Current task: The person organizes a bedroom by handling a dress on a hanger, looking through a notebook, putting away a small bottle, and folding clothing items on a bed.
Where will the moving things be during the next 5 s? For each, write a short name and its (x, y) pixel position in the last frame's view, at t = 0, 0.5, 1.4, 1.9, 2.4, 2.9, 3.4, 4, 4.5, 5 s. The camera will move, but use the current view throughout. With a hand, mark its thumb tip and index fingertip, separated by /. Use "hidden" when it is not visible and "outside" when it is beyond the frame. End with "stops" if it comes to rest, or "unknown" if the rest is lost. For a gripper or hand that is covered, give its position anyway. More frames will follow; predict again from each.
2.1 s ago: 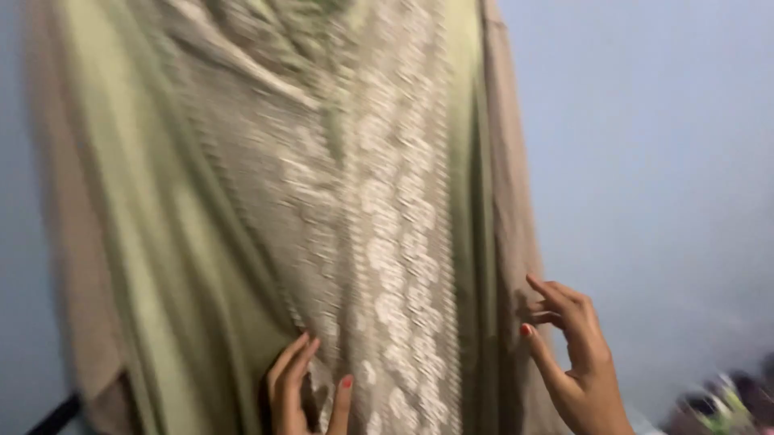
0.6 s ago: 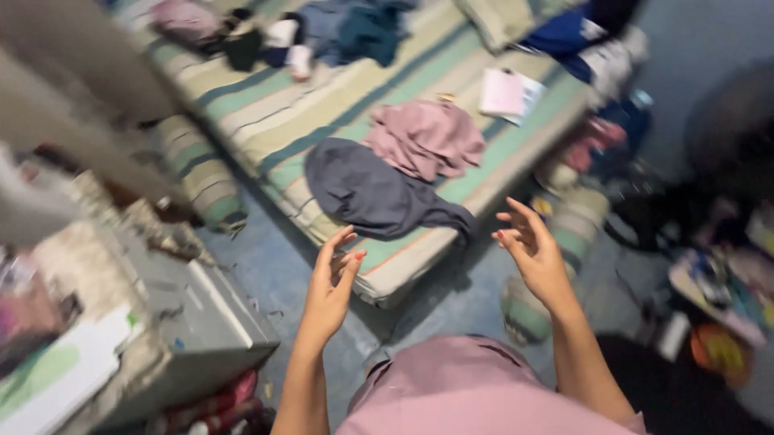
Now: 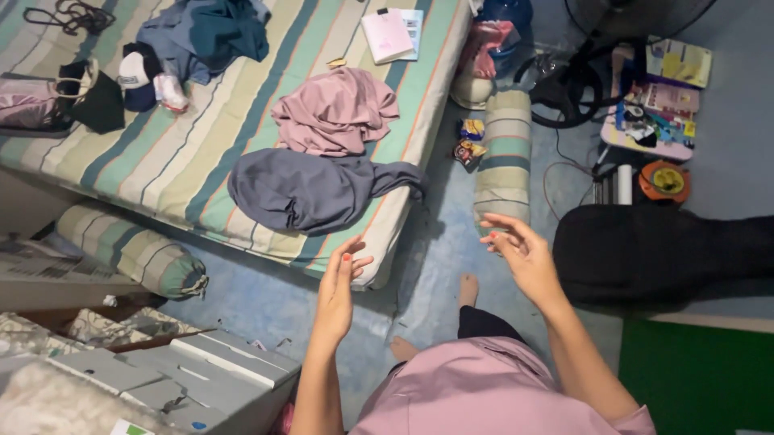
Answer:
blue and white spiral calendar: (410, 34) (410, 34) (410, 34) (410, 34) (413, 29) (434, 31) (519, 5) outside outside (713, 35)
left hand: (344, 257)/(358, 238) (447, 177)/(453, 169) (434, 44)/(427, 42) (426, 36)/(423, 34) (421, 40)/(420, 36) (427, 17)/(416, 14) outside outside outside (700, 18)/(693, 20)
right hand: (496, 235)/(488, 216) (575, 170)/(566, 158) (503, 14)/(493, 16) (429, 38)/(426, 44) (418, 38)/(417, 47) (453, 34)/(452, 39) (545, 15)/(537, 25) outside/(694, 8) (748, 0)/(734, 7) (715, 61)/(708, 64)

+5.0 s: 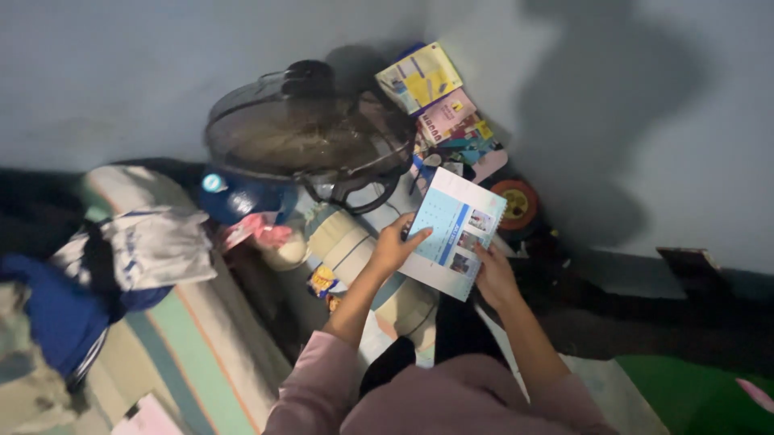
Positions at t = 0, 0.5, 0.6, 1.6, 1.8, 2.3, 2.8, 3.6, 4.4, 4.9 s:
blue and white spiral calendar: (452, 233) (466, 160) (463, 154) (451, 119) stops
black belt: hidden (384, 112) (384, 112) (384, 112) (384, 112) (384, 112) (416, 137) (472, 177) (327, 353) outside
left hand: (426, 234)/(420, 221) (432, 179)/(427, 178) (434, 175)/(430, 175) (432, 147)/(421, 137) (419, 160)/(411, 153) (414, 174)/(414, 165) (426, 139)/(420, 124) (464, 190)/(458, 171) (313, 406)/(324, 394) outside
right hand: (476, 243)/(470, 233) (479, 171)/(481, 164) (476, 164)/(476, 159) (461, 136)/(463, 134) (462, 136)/(462, 137) (454, 141)/(453, 141) (421, 121)/(414, 124) (482, 169)/(465, 160) (300, 368)/(294, 367) outside

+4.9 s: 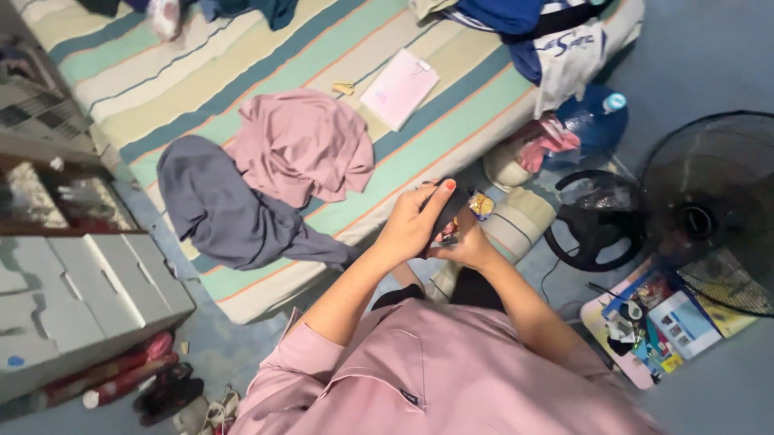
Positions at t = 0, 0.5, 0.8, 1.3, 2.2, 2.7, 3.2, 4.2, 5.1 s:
pink spiral notebook with binder clip: (399, 89) (399, 89) (399, 89) (399, 89) (406, 95) (409, 104) (389, 92) (210, 377) outside
black belt: (447, 215) (353, 199) (383, 108) outside (427, 26) (419, 28) (419, 28) (419, 28) hidden
left hand: (448, 187)/(453, 216) (291, 135)/(324, 150) (294, 98)/(313, 91) (354, 80)/(365, 80) (385, 94)/(375, 89) (393, 108)/(376, 100) (387, 122)/(368, 107) outside/(199, 380) outside/(82, 412)
right hand: (430, 257)/(442, 195) (362, 250)/(365, 241) (382, 155)/(387, 157) outside (446, 17)/outside (423, 86)/(424, 105) (386, 61)/(387, 60) (190, 372)/(177, 370) outside

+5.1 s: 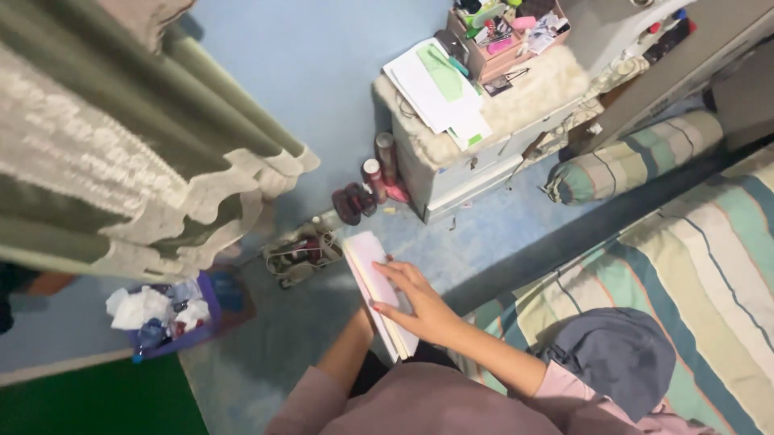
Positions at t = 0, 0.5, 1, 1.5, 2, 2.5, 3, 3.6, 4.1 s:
pink spiral notebook with binder clip: (380, 296) (353, 208) (356, 139) (372, 126) (390, 112) (412, 111) (420, 113) (424, 115) (415, 122)
black and clear pen: hidden hidden hidden hidden (385, 106) (407, 106) (444, 104) (438, 105) (429, 107)
stack of white and green papers: (435, 91) (435, 91) (435, 91) (434, 47) outside stops
left hand: (380, 263)/(399, 258) (355, 191)/(373, 188) (361, 125)/(377, 125) (379, 111)/(395, 111) (387, 107)/(404, 108) (392, 110)/(409, 111) (396, 111)/(413, 111) (400, 114)/(417, 116) (396, 119)/(413, 121)
right hand: (376, 308)/(373, 265) (401, 162)/(399, 153) (418, 98)/(428, 73) (443, 80)/(450, 64) (391, 69)/(388, 63) (402, 80)/(406, 67) (435, 64)/(434, 56) (443, 32)/(445, 64) (433, 49)/(418, 55)

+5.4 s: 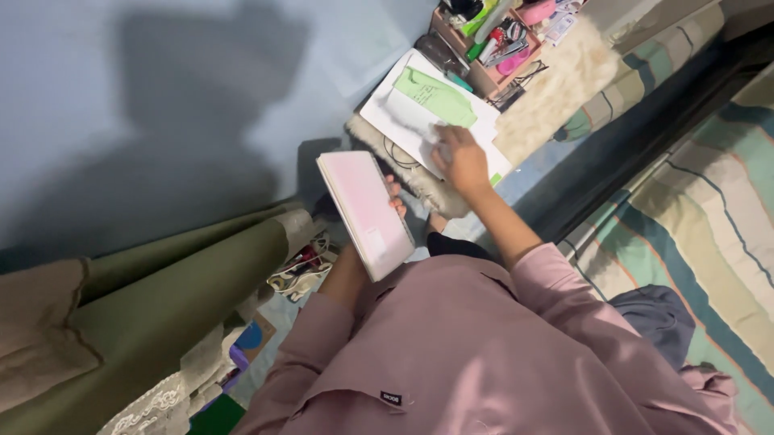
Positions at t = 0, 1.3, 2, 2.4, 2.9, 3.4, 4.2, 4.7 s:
pink spiral notebook with binder clip: (365, 214) (378, 184) (377, 169) (376, 181) (373, 180) (376, 168) (470, 126) (534, 198)
black and clear pen: (417, 130) (417, 105) (429, 88) (435, 77) (440, 95) stops
stack of white and green papers: (429, 111) (429, 111) (429, 111) (429, 111) (435, 118) (439, 113) (412, 97) (412, 97)
left hand: (365, 186)/(389, 176) (378, 153)/(401, 140) (380, 138)/(398, 124) (382, 143)/(397, 130) (388, 138)/(400, 123) (365, 143)/(386, 131) (439, 129)/(421, 111) (530, 194)/(521, 164)
right hand: (436, 148)/(439, 127) (433, 133)/(424, 105) (439, 127)/(432, 110) (453, 110)/(446, 87) (479, 183)/(499, 154) (471, 172)/(494, 139) (511, 150)/(510, 131) (554, 238)/(564, 229)

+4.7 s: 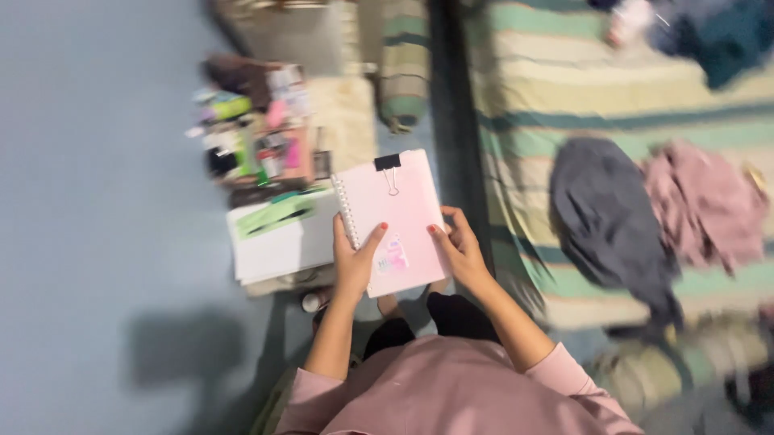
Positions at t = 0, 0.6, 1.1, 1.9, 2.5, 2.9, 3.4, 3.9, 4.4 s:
pink spiral notebook with binder clip: (392, 222) (647, 315) outside outside outside outside outside outside outside
left hand: (383, 227)/(361, 213) (683, 326)/(672, 296) outside outside outside outside outside outside outside
right hand: (433, 230)/(435, 215) (698, 366)/(702, 352) outside outside outside outside outside outside outside

